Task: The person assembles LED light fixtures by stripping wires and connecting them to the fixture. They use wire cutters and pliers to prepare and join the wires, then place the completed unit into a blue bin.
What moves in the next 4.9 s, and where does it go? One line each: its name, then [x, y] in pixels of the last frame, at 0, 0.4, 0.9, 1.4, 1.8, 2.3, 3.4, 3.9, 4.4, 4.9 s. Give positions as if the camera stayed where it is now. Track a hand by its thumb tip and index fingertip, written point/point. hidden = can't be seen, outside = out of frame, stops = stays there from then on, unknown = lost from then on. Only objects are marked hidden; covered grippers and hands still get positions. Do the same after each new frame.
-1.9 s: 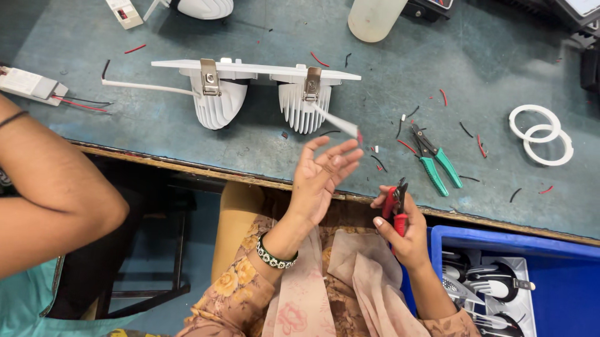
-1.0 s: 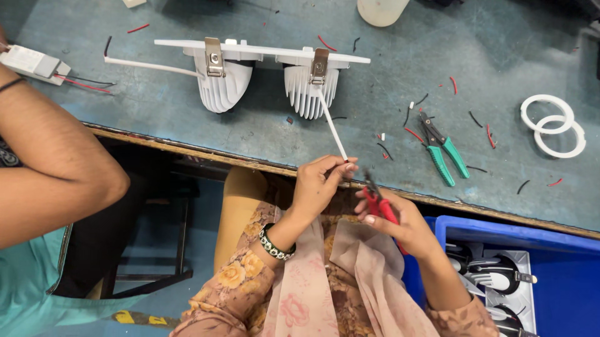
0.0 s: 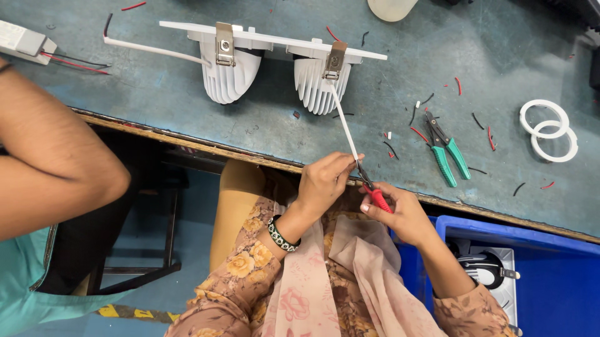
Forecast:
red-handled wire cutters: [374, 193] [374, 193] [373, 193] [379, 194] [382, 193] [388, 191] [384, 191] [385, 189] [384, 190] [459, 170]
right hand: [366, 208]/[364, 193] [363, 206]/[360, 193] [362, 205]/[363, 198] [368, 203]/[362, 199] [372, 203]/[366, 197] [377, 199]/[370, 200] [375, 202]/[368, 194] [377, 203]/[370, 196] [376, 203]/[369, 197] [427, 196]/[417, 170]

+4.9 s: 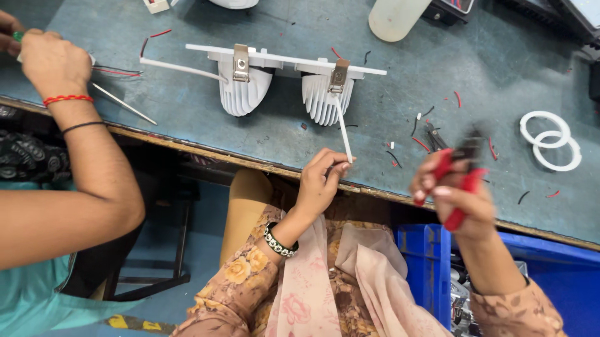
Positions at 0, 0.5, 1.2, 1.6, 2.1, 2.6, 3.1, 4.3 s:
red-handled wire cutters: [457, 173] [380, 193] [363, 192] [366, 197] [370, 195] [370, 198] [364, 192] [358, 151]
left hand: [345, 164]/[352, 158] [338, 152]/[342, 141] [340, 162]/[339, 155] [338, 164]/[336, 164] [337, 168]/[334, 165] [337, 171]/[334, 169] [339, 168]/[336, 165] [289, 159]/[286, 159]
right hand: [428, 199]/[417, 174] [369, 209]/[366, 184] [357, 201]/[344, 192] [361, 204]/[348, 204] [366, 199]/[352, 204] [365, 200]/[352, 206] [357, 197]/[350, 202] [346, 156]/[353, 144]

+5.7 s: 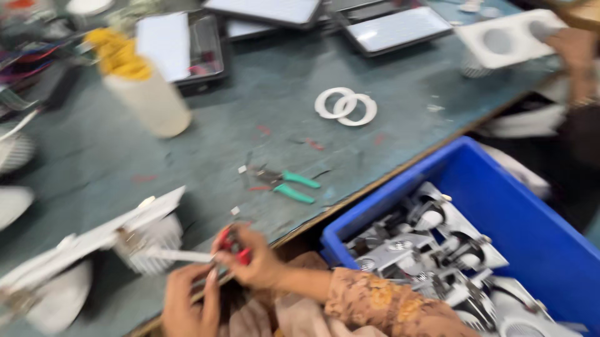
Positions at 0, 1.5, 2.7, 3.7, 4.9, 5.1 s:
red-handled wire cutters: [234, 246] [226, 240] [193, 251] [256, 202] [242, 190] [242, 190]
white twin downlight fixture with cables: [98, 250] [77, 269] [68, 260] [65, 261] [73, 261] [103, 248]
left hand: [211, 270]/[207, 265] [203, 259]/[195, 249] [196, 233]/[188, 223] [187, 248]/[186, 228] [225, 227]/[219, 223] [243, 214]/[236, 211]
right hand: [217, 258]/[219, 249] [223, 249]/[223, 231] [234, 247]/[229, 220] [265, 201]/[270, 176] [232, 226]/[235, 218] [248, 211]/[250, 206]

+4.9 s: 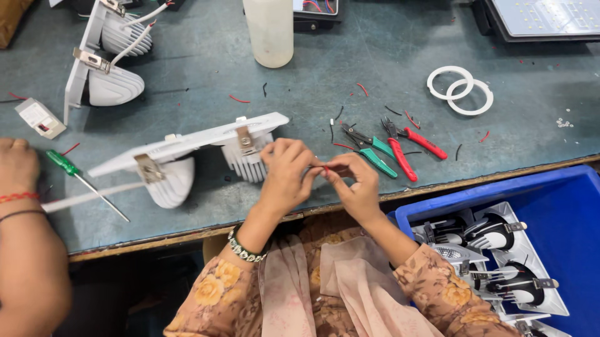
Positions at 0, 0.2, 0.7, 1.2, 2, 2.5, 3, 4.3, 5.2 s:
green-handled wire stripper: [368, 147] [368, 147] [368, 147] [368, 147] [368, 147] [368, 147] [368, 147] [356, 157] [344, 157]
white twin downlight fixture with cables: [200, 154] [223, 151] [228, 150] [233, 146] stops
left hand: [320, 169]/[317, 164] [339, 163]/[335, 158] [331, 172]/[327, 168] [330, 173]/[329, 169] [332, 173]/[332, 166] [329, 173]/[331, 168] [327, 167]/[321, 166] [312, 163]/[313, 159] [313, 167]/[314, 163]
right hand: [326, 172]/[330, 165] [343, 162]/[346, 158] [337, 171]/[339, 170] [340, 176]/[342, 172] [344, 173]/[346, 169] [341, 173]/[344, 171] [383, 149]/[391, 137] [357, 164]/[348, 152] [356, 172]/[345, 142]

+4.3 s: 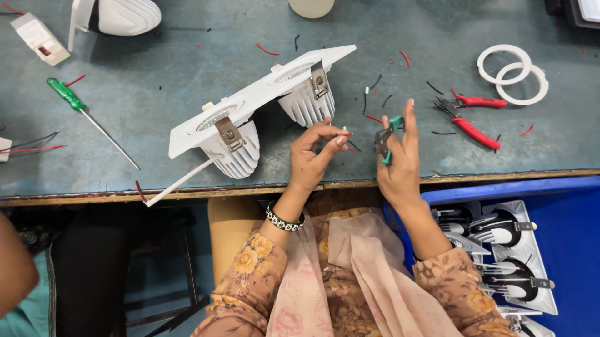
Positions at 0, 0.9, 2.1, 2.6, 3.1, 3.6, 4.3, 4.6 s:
green-handled wire stripper: [388, 139] [373, 136] [380, 151] [380, 151] [376, 152] [375, 151] [470, 127] [447, 131]
right hand: [388, 146]/[382, 132] [383, 154]/[379, 120] [373, 159]/[386, 156] [374, 157]/[386, 159] [372, 156]/[382, 159] [373, 161]/[381, 160] [467, 124]/[443, 142] [429, 132]/[414, 136]

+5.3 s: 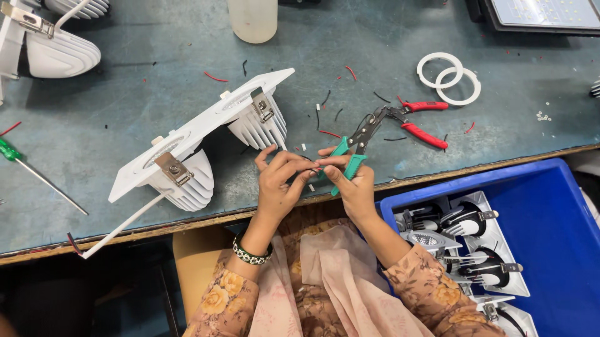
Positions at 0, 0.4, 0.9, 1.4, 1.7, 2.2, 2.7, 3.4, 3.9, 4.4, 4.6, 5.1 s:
green-handled wire stripper: [352, 150] [355, 151] [362, 144] [370, 149] [365, 155] [362, 149] [351, 154] [346, 157] [345, 160] [344, 157] [346, 162] [347, 164]
left hand: [314, 171]/[314, 167] [316, 172]/[313, 168] [319, 180]/[319, 173] [316, 167]/[317, 159] [321, 163]/[322, 156] [310, 157]/[311, 152] [313, 155]/[312, 148] stops
right hand: [327, 168]/[322, 163] [326, 171]/[326, 168] [341, 160]/[342, 158] [352, 163]/[349, 162] [359, 161]/[354, 151] [369, 164]/[360, 139] [364, 165]/[354, 145] [350, 172]/[346, 153] [341, 170]/[346, 164] [345, 168]/[344, 158] [332, 174]/[345, 166] [331, 172]/[345, 167]

